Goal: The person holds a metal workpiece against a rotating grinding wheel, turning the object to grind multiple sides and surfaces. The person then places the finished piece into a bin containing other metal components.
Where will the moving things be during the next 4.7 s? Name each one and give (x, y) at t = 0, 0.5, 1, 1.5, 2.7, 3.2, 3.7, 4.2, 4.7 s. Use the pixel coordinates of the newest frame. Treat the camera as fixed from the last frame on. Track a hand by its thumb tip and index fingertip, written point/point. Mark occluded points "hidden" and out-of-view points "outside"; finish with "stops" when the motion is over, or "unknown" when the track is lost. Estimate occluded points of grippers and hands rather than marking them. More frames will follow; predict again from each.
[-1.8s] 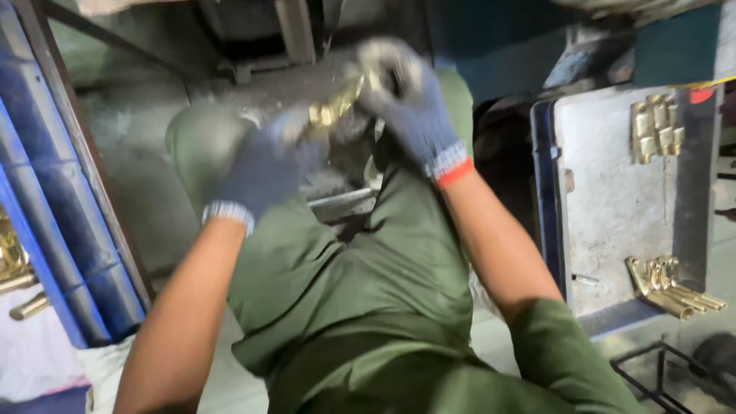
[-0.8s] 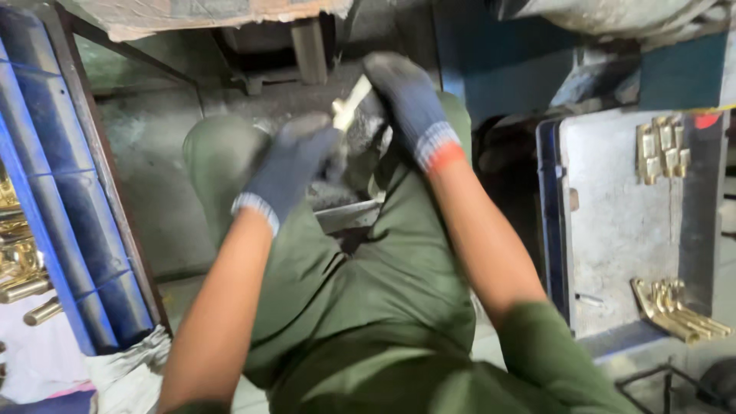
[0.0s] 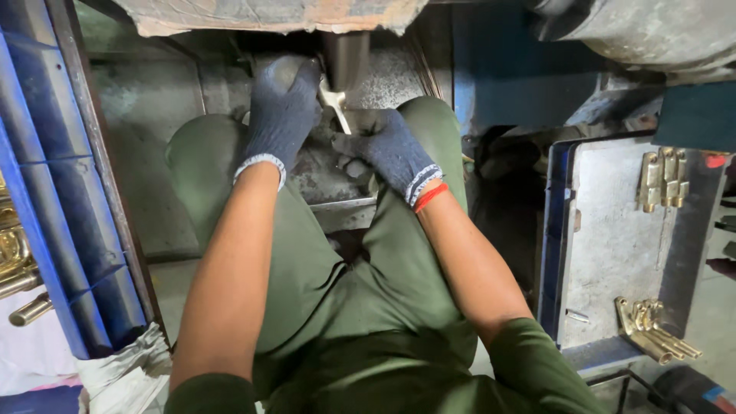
brass faucet body: (331, 98) (341, 150) (363, 236) (335, 114) (296, 95) (305, 103) (317, 121) (309, 87) (321, 149)
left hand: (310, 70)/(313, 84) (332, 172)/(342, 162) (358, 259)/(340, 221) (348, 130)/(327, 135) (273, 92)/(275, 90) (280, 119)/(281, 96) (278, 125)/(288, 129) (288, 90)/(291, 71) (268, 157)/(274, 145)
right hand: (338, 144)/(337, 142) (342, 199)/(341, 196) (400, 222)/(383, 210) (341, 89)/(335, 92) (347, 90)/(339, 92) (359, 104)/(350, 114) (363, 110)/(355, 118) (353, 89)/(346, 90) (368, 137)/(353, 136)

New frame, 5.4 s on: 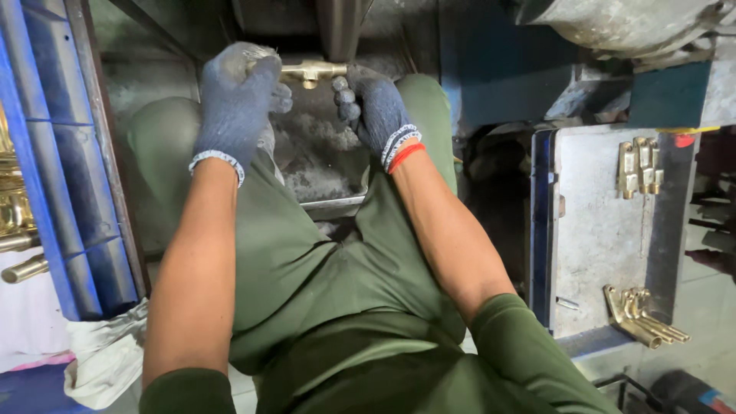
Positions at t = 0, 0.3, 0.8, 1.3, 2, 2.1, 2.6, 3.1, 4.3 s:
brass faucet body: (304, 71) (298, 121) (303, 75) (299, 81) (293, 66) (298, 67) (334, 138) (331, 81) (330, 86)
left hand: (272, 63)/(279, 64) (273, 141)/(264, 98) (277, 64)/(275, 73) (285, 92)/(277, 63) (274, 55)/(278, 55) (278, 59)/(281, 52) (332, 179)/(319, 164) (343, 73)/(325, 91) (348, 92)/(321, 106)
right hand: (348, 70)/(343, 74) (362, 114)/(348, 114) (344, 64)/(335, 67) (356, 81)/(349, 87) (342, 66)/(333, 67) (342, 70)/(334, 73) (364, 108)/(345, 110) (335, 73)/(330, 78) (332, 85)/(321, 88)

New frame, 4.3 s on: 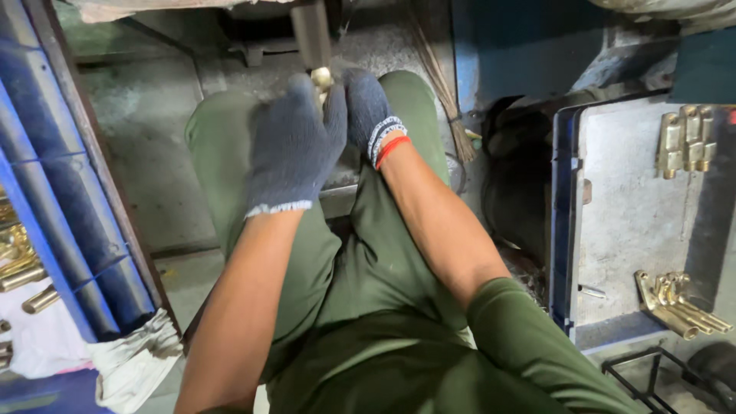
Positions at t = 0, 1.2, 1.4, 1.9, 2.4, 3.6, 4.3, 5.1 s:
brass faucet body: (321, 83) (319, 97) (320, 91) (329, 187) (302, 74) (373, 245) (373, 256) (377, 261)
left hand: (338, 92)/(311, 108) (332, 109)/(316, 103) (333, 101)/(315, 117) (299, 226)/(289, 181) (274, 76)/(277, 46) (375, 318)/(377, 292) (380, 333)/(383, 312) (382, 336)/(385, 317)
right hand: (326, 78)/(314, 82) (318, 111)/(310, 87) (319, 106)/(320, 95) (384, 143)/(366, 142) (349, 82)/(332, 74) (396, 190)/(372, 170) (391, 200)/(373, 177) (390, 208)/(372, 186)

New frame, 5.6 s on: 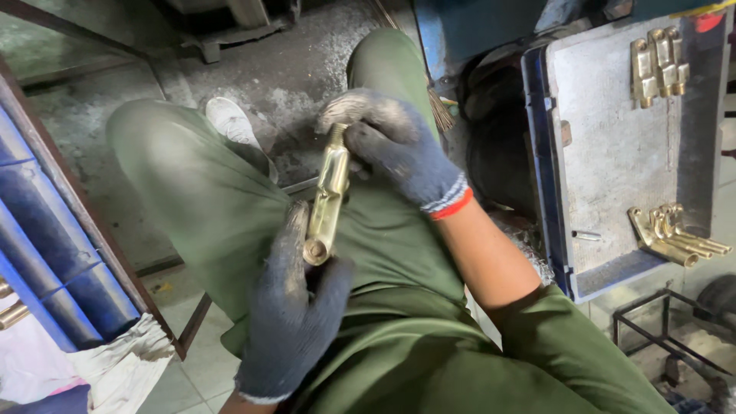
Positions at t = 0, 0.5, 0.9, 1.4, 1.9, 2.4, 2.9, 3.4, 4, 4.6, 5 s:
brass faucet body: (328, 194) (276, 56) (264, 52) (264, 102) (261, 40) (289, 41) (285, 36) (292, 37) (281, 32) stops
left hand: (344, 262)/(309, 213) (294, 68)/(268, 74) (279, 57)/(261, 63) (233, 106)/(250, 105) outside/(225, 10) (244, 43)/(256, 35) (235, 36)/(253, 39) (239, 26)/(256, 47) (232, 36)/(249, 36) (221, 31)/(241, 43) (222, 32)/(242, 50)
right hand: (349, 132)/(330, 129) (274, 36)/(264, 37) (272, 60)/(266, 51) (321, 82)/(308, 84) (295, 51)/(287, 68) (339, 34)/(334, 27) (333, 20)/(333, 28) (326, 10)/(327, 36) (329, 17)/(325, 15) (317, 11)/(320, 29) (310, 7)/(319, 31)

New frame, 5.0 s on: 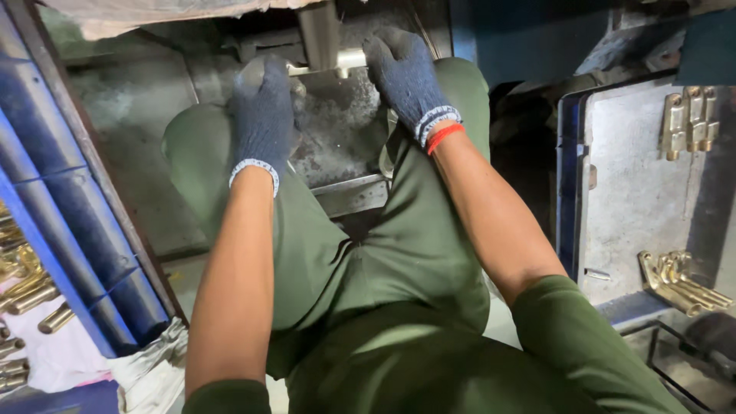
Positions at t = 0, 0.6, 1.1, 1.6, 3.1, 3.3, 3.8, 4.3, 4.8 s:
brass faucet body: (338, 61) (374, 205) (367, 174) (327, 97) (325, 83) (332, 87) (344, 75) (337, 115) (320, 71)
left hand: (279, 59)/(295, 77) (311, 221)/(318, 178) (327, 147)/(334, 141) (314, 75)/(334, 85) (318, 62)/(328, 61) (303, 67)/(318, 75) (309, 80)/(330, 76) (307, 84)/(325, 86) (288, 62)/(302, 66)
right hand: (366, 40)/(369, 62) (420, 223)/(420, 180) (392, 215)/(384, 207) (334, 119)/(338, 150) (323, 88)/(349, 106) (344, 100)/(362, 117) (375, 86)/(373, 67) (344, 154)/(348, 169) (307, 77)/(314, 98)

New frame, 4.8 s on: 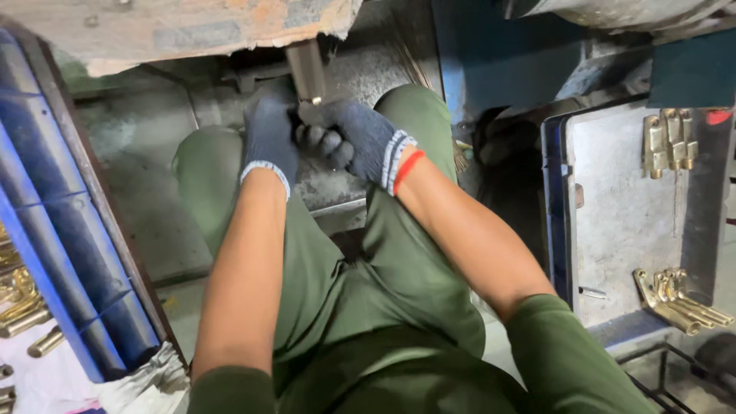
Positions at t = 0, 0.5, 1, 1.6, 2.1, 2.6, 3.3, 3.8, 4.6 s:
brass faucet body: (313, 101) (357, 216) (315, 121) (317, 102) (356, 222) (327, 124) (318, 122) (336, 156) (314, 118)
left hand: (283, 93)/(296, 97) (319, 217)/(328, 201) (296, 108)/(313, 119) (291, 102)/(299, 105) (307, 196)/(325, 183) (289, 102)/(315, 110) (296, 107)/(313, 115) (283, 135)/(312, 148) (289, 94)/(313, 103)
right hand: (300, 106)/(306, 125) (368, 258)/(369, 279) (311, 139)/(313, 165) (309, 107)/(315, 124) (364, 269)/(377, 251) (322, 153)/(348, 168) (315, 153)/(343, 154) (344, 199)/(371, 199) (308, 137)/(331, 142)

